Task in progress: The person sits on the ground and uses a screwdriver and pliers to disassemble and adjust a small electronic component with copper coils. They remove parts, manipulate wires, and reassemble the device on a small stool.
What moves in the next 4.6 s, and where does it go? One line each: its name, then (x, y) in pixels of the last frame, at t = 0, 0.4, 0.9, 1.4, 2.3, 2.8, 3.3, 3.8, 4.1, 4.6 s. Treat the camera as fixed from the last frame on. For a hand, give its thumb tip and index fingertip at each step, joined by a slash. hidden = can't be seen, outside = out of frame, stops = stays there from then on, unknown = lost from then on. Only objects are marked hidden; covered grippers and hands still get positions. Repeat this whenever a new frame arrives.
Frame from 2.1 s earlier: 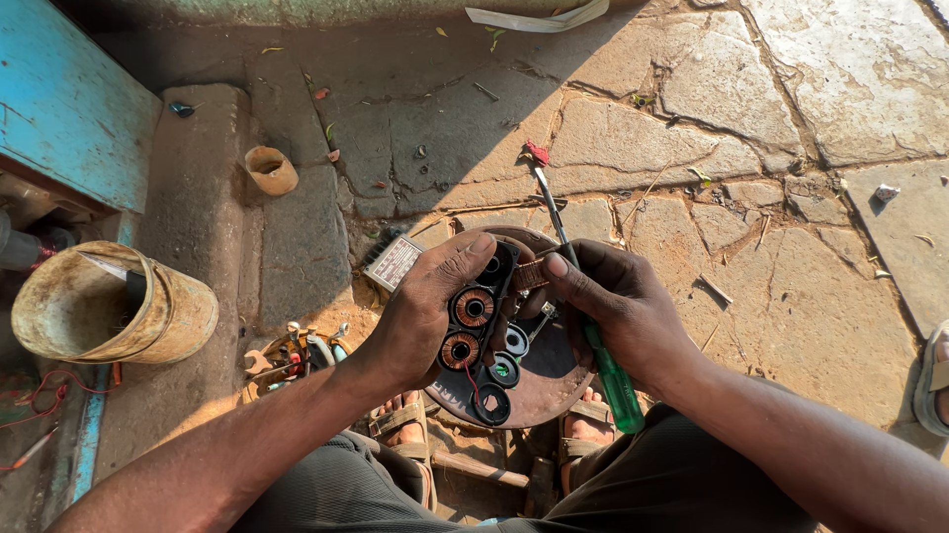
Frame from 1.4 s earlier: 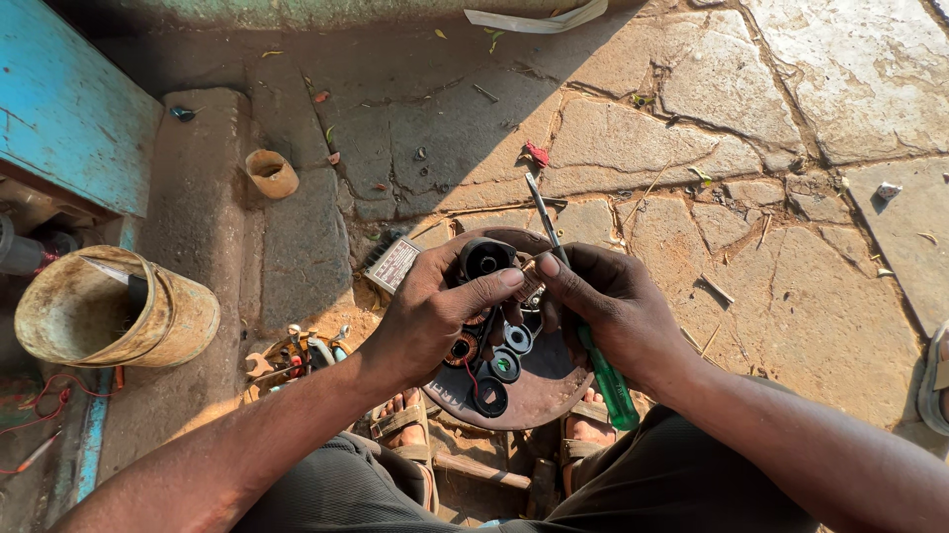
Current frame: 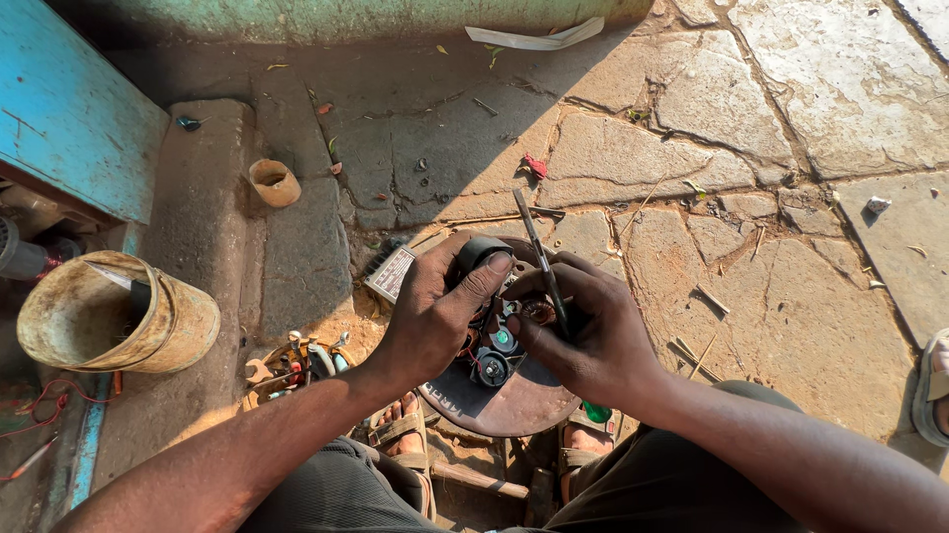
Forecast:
green-handled screwdriver: (558, 306) (565, 294) (566, 282) (569, 275) (591, 286) (565, 296) (525, 311) (558, 266) (564, 256) (539, 321)
black plastic three-socket housing: (476, 278) (493, 282) (494, 275) (480, 274) (496, 286) (461, 283) (459, 268) (453, 268) (462, 268) (443, 259)
copper ring coil: (540, 312) (547, 309) (551, 297) (554, 296) (572, 297) (552, 282) (535, 270) (522, 260) (535, 252) (512, 328)
copper ring coil: hidden hidden hidden hidden hidden (461, 288) (459, 271) (451, 273) (459, 276) (442, 260)
copper ring coil: (466, 342) hidden hidden hidden (475, 348) (457, 328) (454, 301) (439, 300) (444, 303) (436, 290)
small circuit board with round knobs: (497, 352) (507, 355) (507, 345) (509, 351) (519, 352) (491, 352) (470, 345) (483, 323) (494, 323) (456, 339)
left hand: (502, 264)/(509, 275) (511, 296)/(525, 257) (517, 296)/(527, 253) (502, 297)/(502, 277) (518, 305)/(530, 286) (458, 255)/(501, 247) (455, 225)/(482, 246) (473, 244)/(483, 260) (485, 254)/(488, 263) (443, 202)/(463, 240)
right hand: (515, 325)/(516, 301) (529, 320)/(533, 300) (519, 306)/(541, 286) (519, 310)/(515, 260) (549, 306)/(544, 298) (527, 288)/(514, 284) (482, 314)/(476, 306) (513, 242)/(523, 264) (529, 231)/(533, 253) (488, 316)/(508, 329)

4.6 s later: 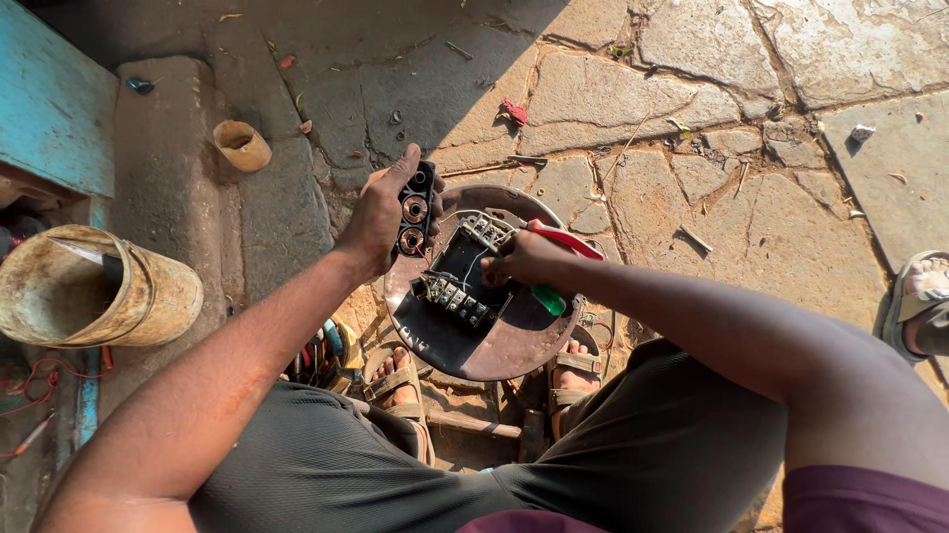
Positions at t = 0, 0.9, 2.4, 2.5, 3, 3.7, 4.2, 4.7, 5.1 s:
green-handled screwdriver: (519, 266) (533, 237) (474, 272) (474, 271) (473, 262) (496, 249) (498, 254) (499, 251) (502, 242)
black plastic three-socket housing: (415, 207) (410, 202) (399, 193) (396, 193) (394, 187) (405, 192) (421, 181) (423, 183) (411, 199)
copper ring coil: (414, 209) (410, 207) (399, 201) (397, 199) (394, 195) (405, 201) (418, 200) (413, 208) (410, 214)
small circuit board with round knobs: (434, 287) (440, 275) (434, 270) (433, 269) (433, 260) (437, 264) (437, 260) (436, 259) (437, 270)
left hand: (409, 146)/(435, 187) (378, 134)/(422, 176) (367, 154)/(386, 145) (351, 144)/(389, 154) (354, 131)/(398, 155) (377, 141)/(402, 163) (405, 136)/(415, 179) (408, 139)/(418, 179) (390, 164)/(389, 144)
right hand: (468, 264)/(489, 277) (512, 240)/(496, 201) (489, 304)/(454, 257) (486, 303)/(452, 259) (493, 288)/(459, 250) (510, 270)/(478, 235) (513, 276)/(479, 239) (516, 275)/(481, 235) (519, 267)/(479, 227)

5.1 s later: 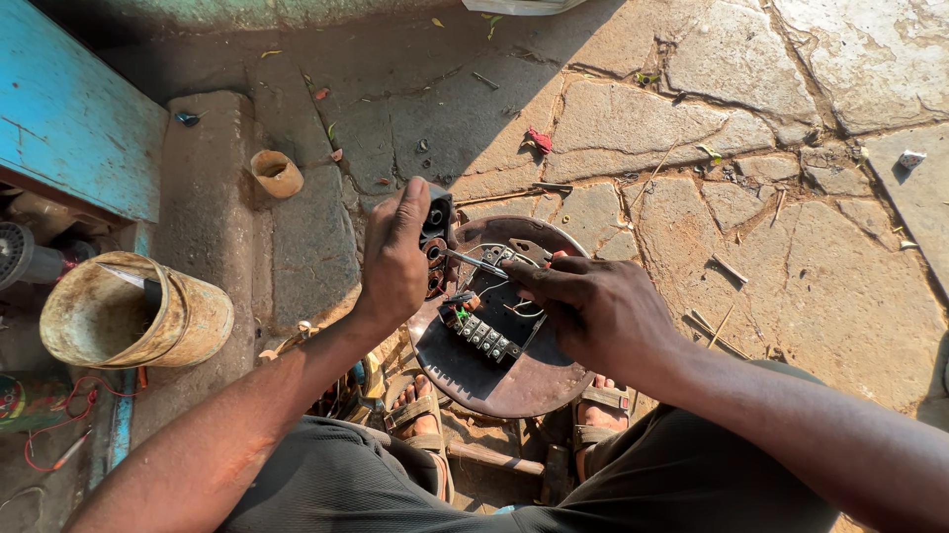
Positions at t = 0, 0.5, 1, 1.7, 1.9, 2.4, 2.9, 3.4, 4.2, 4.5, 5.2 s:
green-handled screwdriver: (526, 283) (518, 272) (526, 272) (524, 269) (526, 258) (556, 248) (559, 246) (562, 252) (565, 316) (566, 321) (557, 328)
black plastic three-socket housing: (436, 237) (419, 245) (427, 240) (422, 245) (428, 236) (459, 232) (472, 245) (431, 242) (395, 301) (400, 313) (414, 324)
copper ring coil: (434, 252) (417, 252) (425, 249) (418, 256) (430, 245) (467, 240) (485, 258) (492, 267) (506, 347) (512, 355) (502, 369)
copper ring coil: (433, 283) (419, 289) (427, 284) (419, 292) (431, 279) (467, 273) (459, 276) (448, 281) hidden hidden hidden
small circuit board with round knobs: (460, 308) (453, 340) (458, 321) (430, 350) (449, 318) (471, 311) (480, 319) (458, 312) (429, 355) hidden hidden
left hand: (416, 203)/(416, 183) (393, 172)/(443, 212) (392, 179)/(438, 203) (400, 164)/(449, 226) (389, 164)/(442, 203) (424, 181)/(456, 182) (459, 201)/(475, 225) (385, 198)/(443, 217) (340, 292)/(420, 268) (357, 312)/(436, 278) (381, 332)/(443, 289)
right hand: (543, 309)/(504, 268) (542, 292)/(500, 265) (548, 295)/(508, 263) (529, 279)/(507, 256) (523, 287)/(519, 249) (483, 285)/(491, 228) (493, 283)/(495, 236) (507, 288)/(488, 249) (527, 355)/(494, 322) (539, 374)/(510, 328) (529, 372)/(505, 349)

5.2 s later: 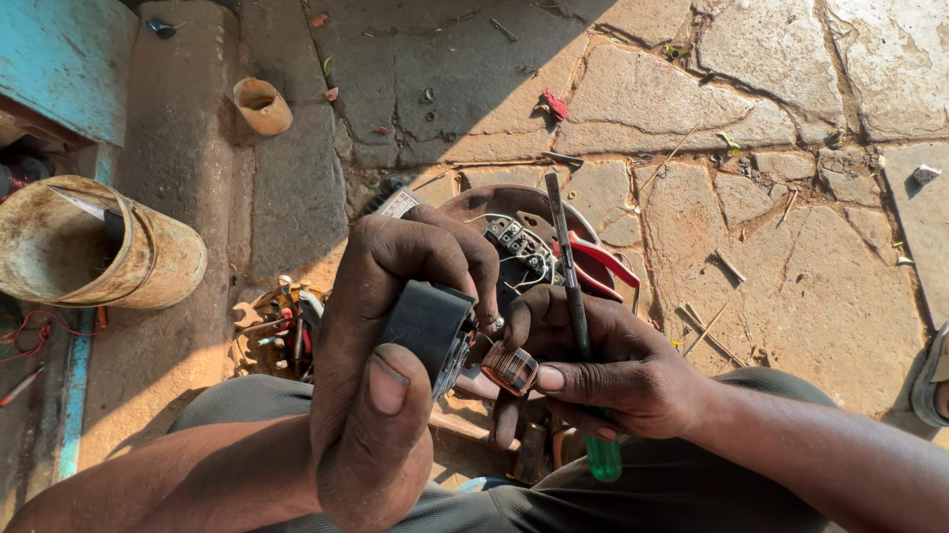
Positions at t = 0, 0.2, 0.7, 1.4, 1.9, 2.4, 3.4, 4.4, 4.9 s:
green-handled screwdriver: (580, 329) (581, 325) (586, 303) (580, 280) (583, 271) (575, 272) (581, 284) (604, 269) (619, 246)
black plastic three-socket housing: (432, 335) (432, 330) (416, 300) (440, 247) (463, 232) (477, 236) (467, 262) (464, 274) (437, 205)
copper ring coil: (510, 369) (510, 366) (531, 323) (539, 301) (558, 291) (558, 290) (567, 307) (589, 282) (572, 235)
copper ring coil: hidden hidden hidden (457, 308) (471, 310) (480, 311) (474, 337) (468, 361) (452, 271)
small circuit board with round knobs: hidden hidden (481, 322) (485, 325) (493, 334) (488, 334) (505, 364) (490, 396) (470, 300)
left hand: (391, 356)/(466, 283) (395, 351)/(466, 276) (359, 303)/(444, 254) (381, 180)/(459, 199) (521, 251)/(501, 244) (499, 277)/(483, 213) (480, 291)/(504, 250) (459, 318)/(497, 261) (446, 230)/(458, 186)
right hand: (543, 377)/(514, 345) (543, 373)/(514, 342) (560, 292)/(520, 291) (523, 311)/(512, 284) (525, 307)/(526, 300) (531, 312)/(524, 298) (535, 330)/(523, 317) (566, 301)/(554, 303) (607, 236)/(541, 211)

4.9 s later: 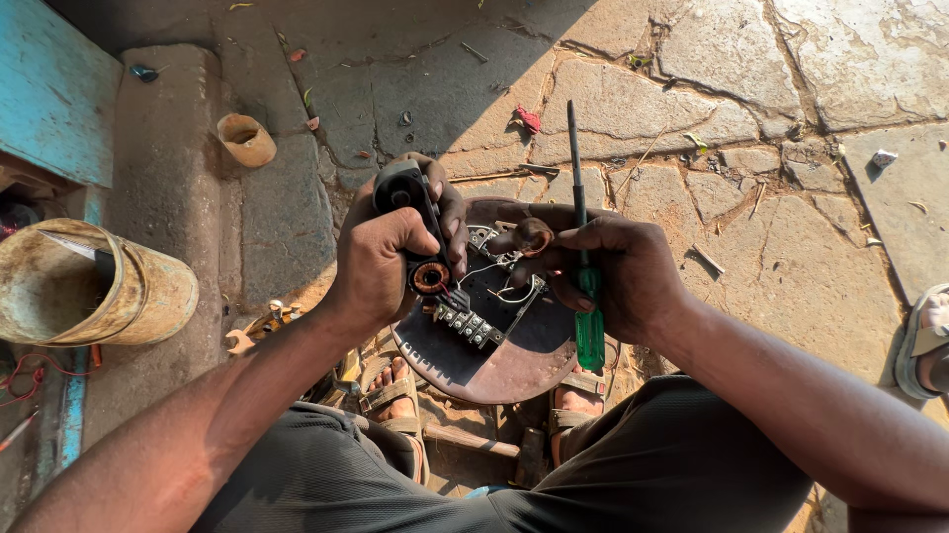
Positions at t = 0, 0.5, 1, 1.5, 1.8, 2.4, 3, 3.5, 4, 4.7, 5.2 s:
green-handled screwdriver: (583, 244) (577, 237) (543, 280) (555, 211) (540, 239) (513, 282) (519, 276) (522, 270) (525, 268) (565, 241) (592, 211)
black plastic three-socket housing: (412, 219) (402, 201) (410, 209) (407, 228) (415, 224) (423, 232) (435, 245) (444, 240) (439, 234) (389, 219) (418, 260)
copper ring coil: (532, 235) (526, 224) (497, 293) (469, 303) stops
copper ring coil: (430, 278) (423, 261) (422, 274) (418, 272) (430, 268) (441, 274) (439, 282) (447, 280) (447, 279) (487, 255) (512, 221)
small circuit board with round knobs: (449, 303) (457, 321) (440, 314) (438, 319) (448, 317) (463, 340) (477, 346) (481, 339) (485, 341) (515, 317) (517, 278)
left hand: (422, 241)/(430, 200) (416, 224)/(420, 185) (427, 228)/(428, 207) (416, 187)/(420, 194) (369, 138)/(430, 189) (370, 143)/(433, 200) (400, 175)/(449, 228) (433, 182)/(447, 223) (412, 176)/(444, 214) (337, 132)/(395, 186) (456, 220)/(443, 225)
right hand: (570, 235)/(510, 218) (546, 231)/(522, 221) (497, 296)/(512, 283) (514, 201)/(510, 203) (501, 243)/(490, 236) (459, 306)/(465, 301) (466, 301)/(470, 297) (466, 296)/(470, 287) (467, 292)/(473, 286) (509, 260)/(512, 261) (534, 231)/(537, 232)

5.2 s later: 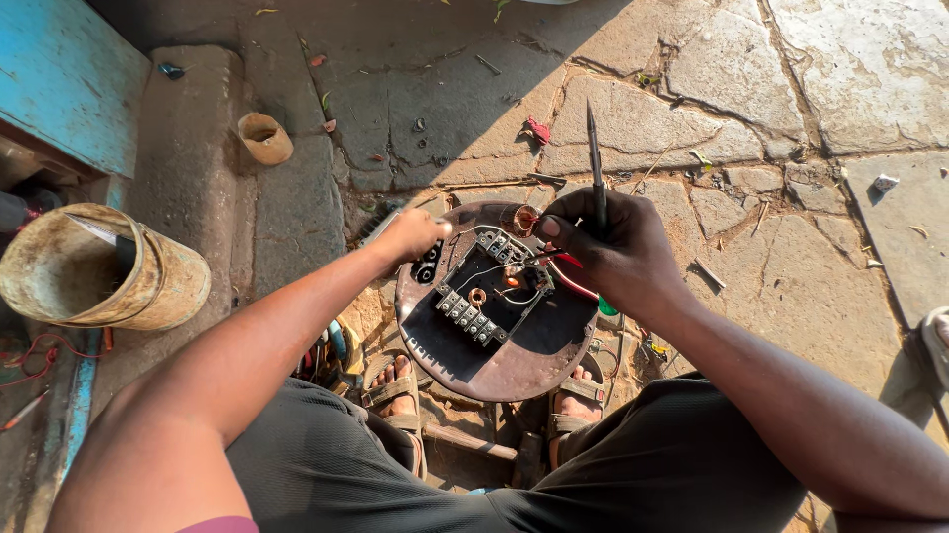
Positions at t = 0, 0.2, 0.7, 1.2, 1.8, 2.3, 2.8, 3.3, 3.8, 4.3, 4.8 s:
green-handled screwdriver: (601, 212) (602, 210) (609, 208) (615, 248) (628, 245) (630, 241) (626, 252) (645, 255) (637, 259) (619, 266) (636, 271)
copper ring coil: (523, 219) (527, 222) (527, 220) (521, 250) (516, 239) (529, 255) (538, 286) (532, 262) (536, 269) (544, 298) (542, 298)
small circuit board with round knobs: (526, 274) (545, 285) (533, 271) (530, 317) (539, 305) (545, 304) (529, 329) (541, 306) (544, 330) (533, 335) (520, 340)
left hand: (467, 220)/(454, 225) (467, 248)/(452, 241) (504, 242)/(513, 198) (504, 275)/(533, 231) (506, 281)/(529, 210) (526, 287)/(532, 213) (545, 308)/(544, 250) (523, 286)/(547, 246) (534, 301)/(556, 250) (541, 319)/(539, 257) (541, 318)/(537, 259)
right hand: (544, 229)/(547, 230) (548, 231)/(551, 231) (553, 227)/(552, 226) (549, 267)/(545, 262) (553, 270)/(547, 261) (560, 266)/(551, 257) (560, 279)/(553, 265) (568, 280)/(560, 269) (562, 290)/(556, 274) (554, 304)/(549, 285) (570, 322)/(560, 310)

